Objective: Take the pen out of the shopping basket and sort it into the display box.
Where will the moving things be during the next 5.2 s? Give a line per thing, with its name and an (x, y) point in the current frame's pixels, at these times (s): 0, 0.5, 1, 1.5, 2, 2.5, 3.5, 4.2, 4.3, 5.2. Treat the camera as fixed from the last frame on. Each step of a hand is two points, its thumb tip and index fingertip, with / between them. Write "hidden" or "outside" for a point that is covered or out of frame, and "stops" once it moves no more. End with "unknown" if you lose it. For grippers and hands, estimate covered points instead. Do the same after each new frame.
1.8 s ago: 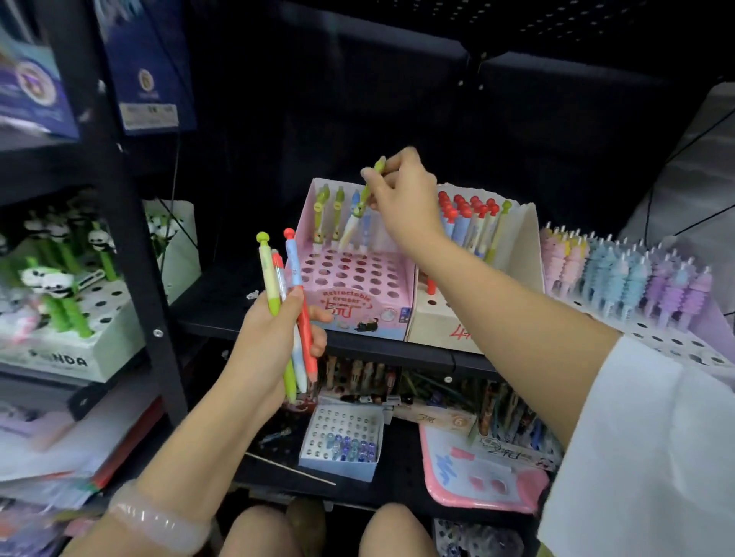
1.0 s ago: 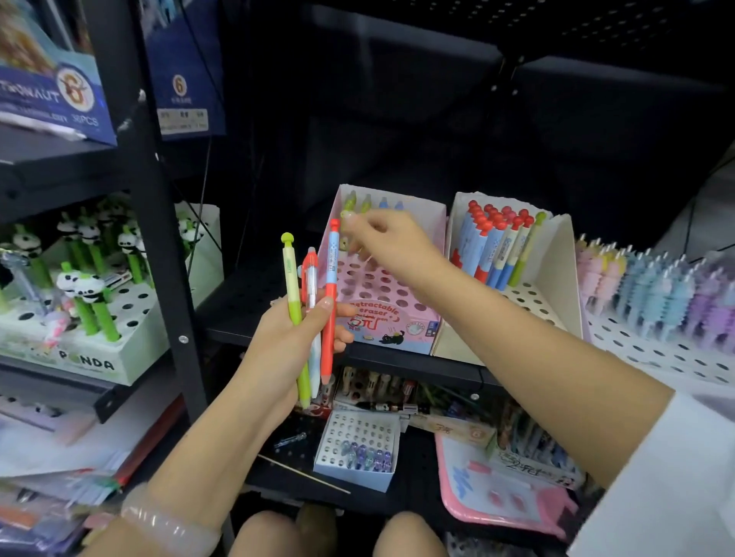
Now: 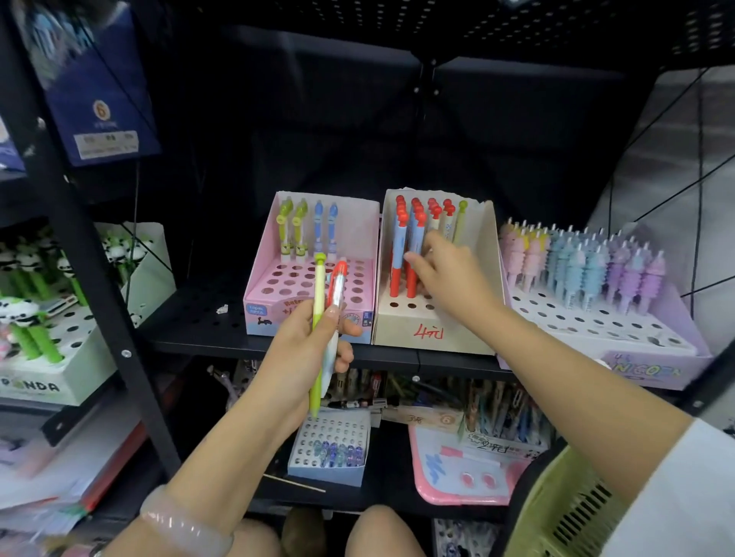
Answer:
red and white eraser pen: (333, 324) (361, 310) (348, 202) (350, 216) (348, 234) stops
green ball-top pen: (317, 333) (344, 327) (271, 303) (262, 293) (266, 291) (309, 282) (483, 220) (472, 234) (469, 243) (469, 243)
left hand: (336, 302)/(349, 307) (367, 306)/(378, 302) (272, 271)/(295, 271) (259, 277)/(283, 272) (265, 279)/(281, 272) (310, 275)/(323, 272) (412, 313)/(418, 289) (409, 325)/(424, 302) (410, 325)/(422, 300) outside
right hand: (404, 251)/(412, 253) (354, 260)/(373, 275) (347, 168)/(358, 162) (346, 178)/(357, 176) (357, 208)/(360, 207) (301, 233)/(307, 250) (486, 190)/(497, 194) (474, 212)/(487, 213) (474, 231)/(486, 230) outside

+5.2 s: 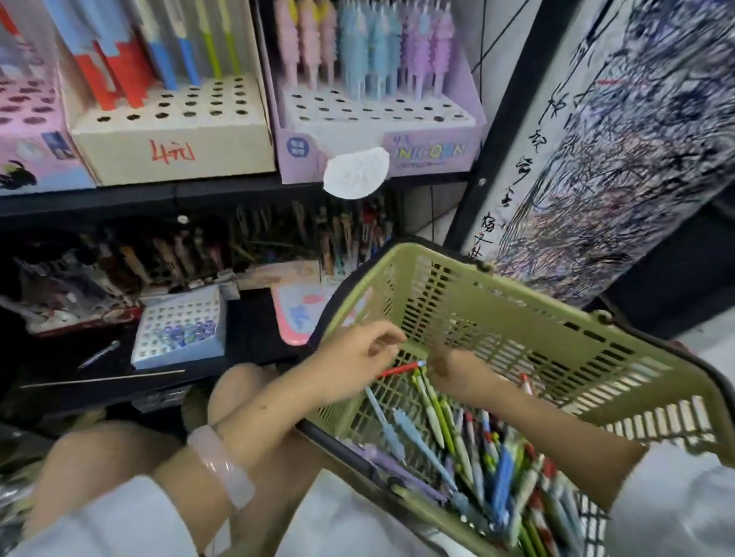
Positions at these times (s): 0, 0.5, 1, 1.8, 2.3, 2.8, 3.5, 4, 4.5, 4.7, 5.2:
green and white eraser pen: hidden hidden (439, 414) (178, 252) outside outside outside outside stops
green ball-top pen: hidden hidden (388, 326) (149, 303) outside outside outside outside outside (196, 1) outside
green and white eraser pen: hidden hidden (372, 326) (121, 326) outside outside outside outside (21, 163) (12, 174) outside
left hand: (401, 342)/(413, 335) (405, 354)/(415, 349) (390, 320)/(400, 325) (183, 247)/(191, 254) outside outside outside outside outside/(14, 94) outside/(18, 106) outside
right hand: (426, 370)/(431, 366) (437, 409)/(438, 388) (379, 352)/(368, 345) (166, 137)/(114, 105) outside outside outside outside outside outside outside

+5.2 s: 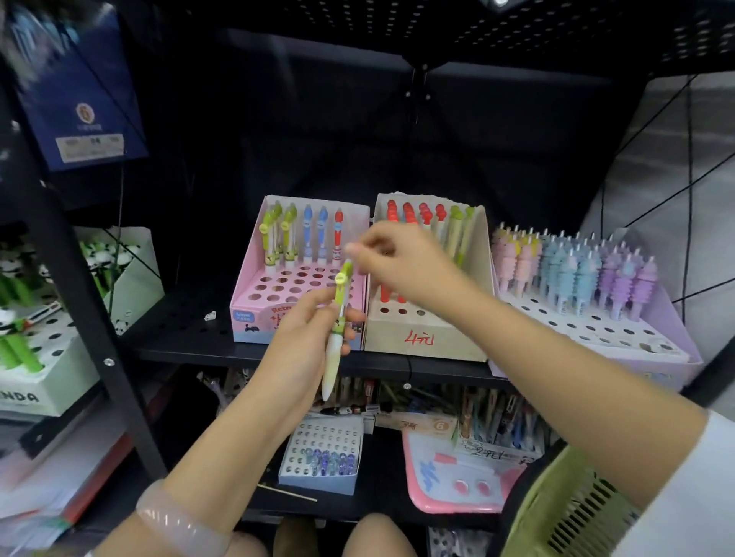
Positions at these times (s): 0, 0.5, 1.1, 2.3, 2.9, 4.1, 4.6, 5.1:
green and white eraser pen: (336, 328) (292, 222) (278, 243) hidden hidden hidden hidden hidden
purple unicorn pen: hidden hidden hidden hidden hidden (649, 545) outside outside
left hand: (331, 301)/(347, 285) (232, 298)/(239, 276) (248, 329)/(252, 297) outside outside outside outside outside/(641, 550)
right hand: (342, 243)/(349, 254) (306, 175)/(311, 180) (281, 255)/(293, 255) outside outside outside outside outside

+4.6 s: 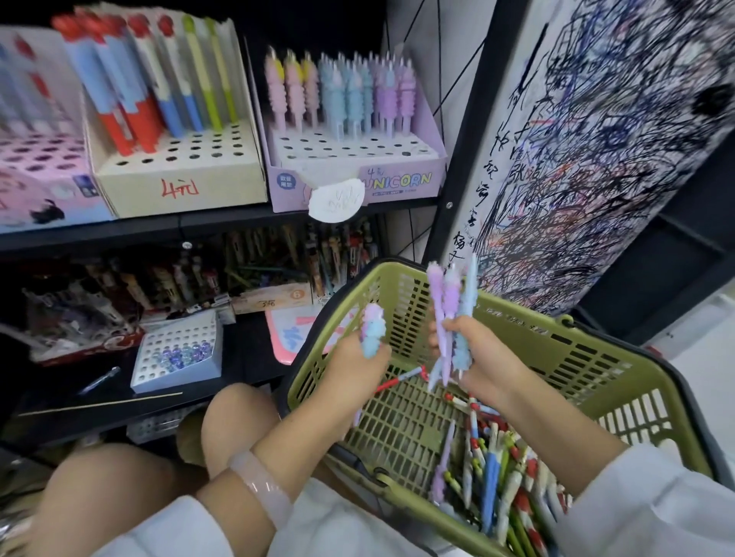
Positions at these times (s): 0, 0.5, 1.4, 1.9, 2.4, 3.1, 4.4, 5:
blue unicorn pen: (466, 316) (397, 347) (332, 275) (398, 55) (381, 81) (367, 89) hidden hidden
blue unicorn pen: (461, 333) (381, 318) (312, 287) (274, 215) (257, 207) (236, 206) (335, 102) (337, 101)
purple unicorn pen: (439, 322) (381, 357) (294, 288) (251, 190) (230, 189) (200, 183) (210, 178) (210, 181)
purple unicorn pen: (367, 356) (357, 336) (296, 307) (259, 232) (243, 227) (226, 228) (235, 223) (236, 224)
blue unicorn pen: (371, 342) (356, 348) (291, 307) (246, 207) (230, 210) (209, 213) (221, 218) (219, 219)
left hand: (383, 344)/(386, 350) (391, 311)/(397, 312) (314, 240)/(334, 245) (277, 175)/(276, 162) (264, 181)/(264, 167) (241, 173)/(243, 168) stops
right hand: (436, 321)/(427, 317) (361, 336)/(352, 354) (342, 275)/(325, 266) (400, 48)/(405, 45) (377, 75)/(394, 68) (382, 85)/(387, 80) (342, 85)/(353, 90) (375, 81)/(369, 72)

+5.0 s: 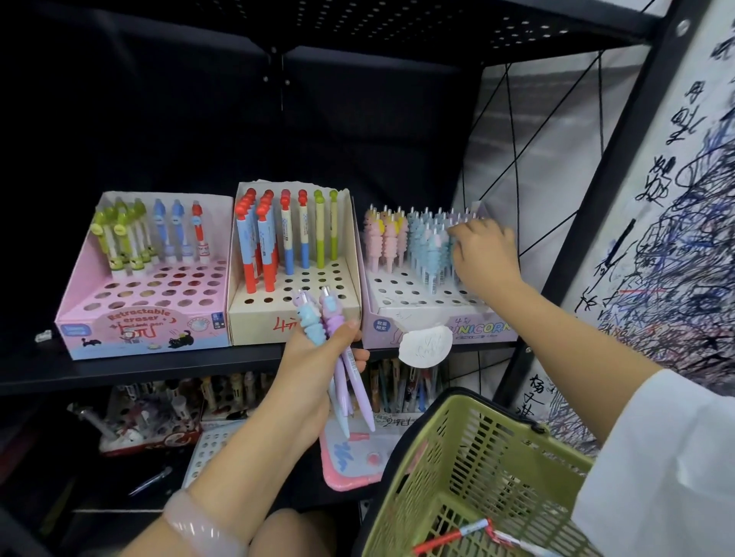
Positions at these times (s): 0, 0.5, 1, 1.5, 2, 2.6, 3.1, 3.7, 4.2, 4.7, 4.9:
purple unicorn pen: (348, 358) (376, 370) (492, 231) (496, 239) (495, 242) (478, 259) stops
purple unicorn pen: hidden (363, 355) (381, 354) (378, 349) (368, 358) (376, 352) (480, 240) (503, 238) (494, 259) (497, 253) (497, 253)
purple unicorn pen: (338, 368) (355, 366) (368, 350) (368, 349) (359, 356) (361, 352) (360, 361) (336, 358) (340, 359) (365, 360) (429, 268)
blue unicorn pen: (324, 362) (347, 364) (358, 359) (354, 360) (347, 366) (350, 367) (346, 371) (324, 366) (323, 375) (342, 380) (342, 390)
left hand: (351, 320)/(352, 321) (382, 315)/(378, 318) (383, 315)/(388, 323) (381, 315)/(386, 321) (372, 319)/(377, 324) (375, 318)/(383, 327) (370, 315)/(375, 323) (349, 312)/(353, 326) (349, 328)/(356, 335) (370, 328)/(378, 329) (371, 339)/(374, 346)
right hand: (461, 237)/(453, 226) (366, 305)/(367, 313) (504, 196)/(502, 193) (502, 200)/(506, 200) (506, 204)/(509, 200) (439, 255)/(438, 253) (496, 197)/(492, 208) (510, 201)/(523, 206) (506, 253)/(509, 253) (368, 309)/(369, 329) (453, 233)/(441, 245)

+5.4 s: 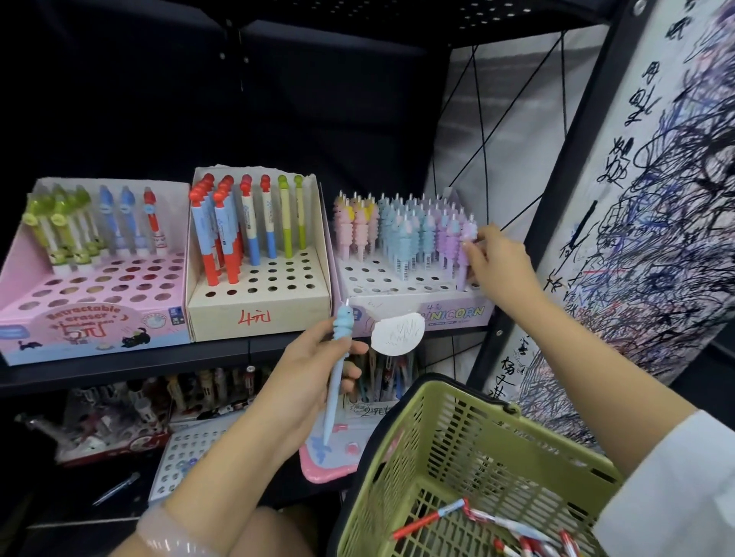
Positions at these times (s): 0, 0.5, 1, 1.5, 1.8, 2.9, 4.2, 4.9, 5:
blue unicorn pen: (338, 370) (341, 355) (441, 224) (432, 235) (418, 235) hidden hidden hidden hidden
bunch of assorted pens: hidden hidden hidden hidden hidden outside outside outside (517, 551)
blue pen with red top: hidden hidden hidden hidden hidden hidden (458, 532) outside outside
left hand: (349, 336)/(359, 318) (357, 324)/(349, 312) (330, 332)/(334, 308) (324, 343)/(332, 321) (339, 349)/(349, 328) (462, 524)/(483, 528) (451, 525)/(472, 528) (445, 521)/(463, 525) (445, 520)/(464, 524)
right hand: (464, 241)/(472, 245) (343, 305)/(341, 313) (452, 191)/(448, 189) (438, 204)/(437, 207) (420, 205)/(422, 206) outside/(582, 556) outside (490, 549)/outside (490, 531)/(506, 546)

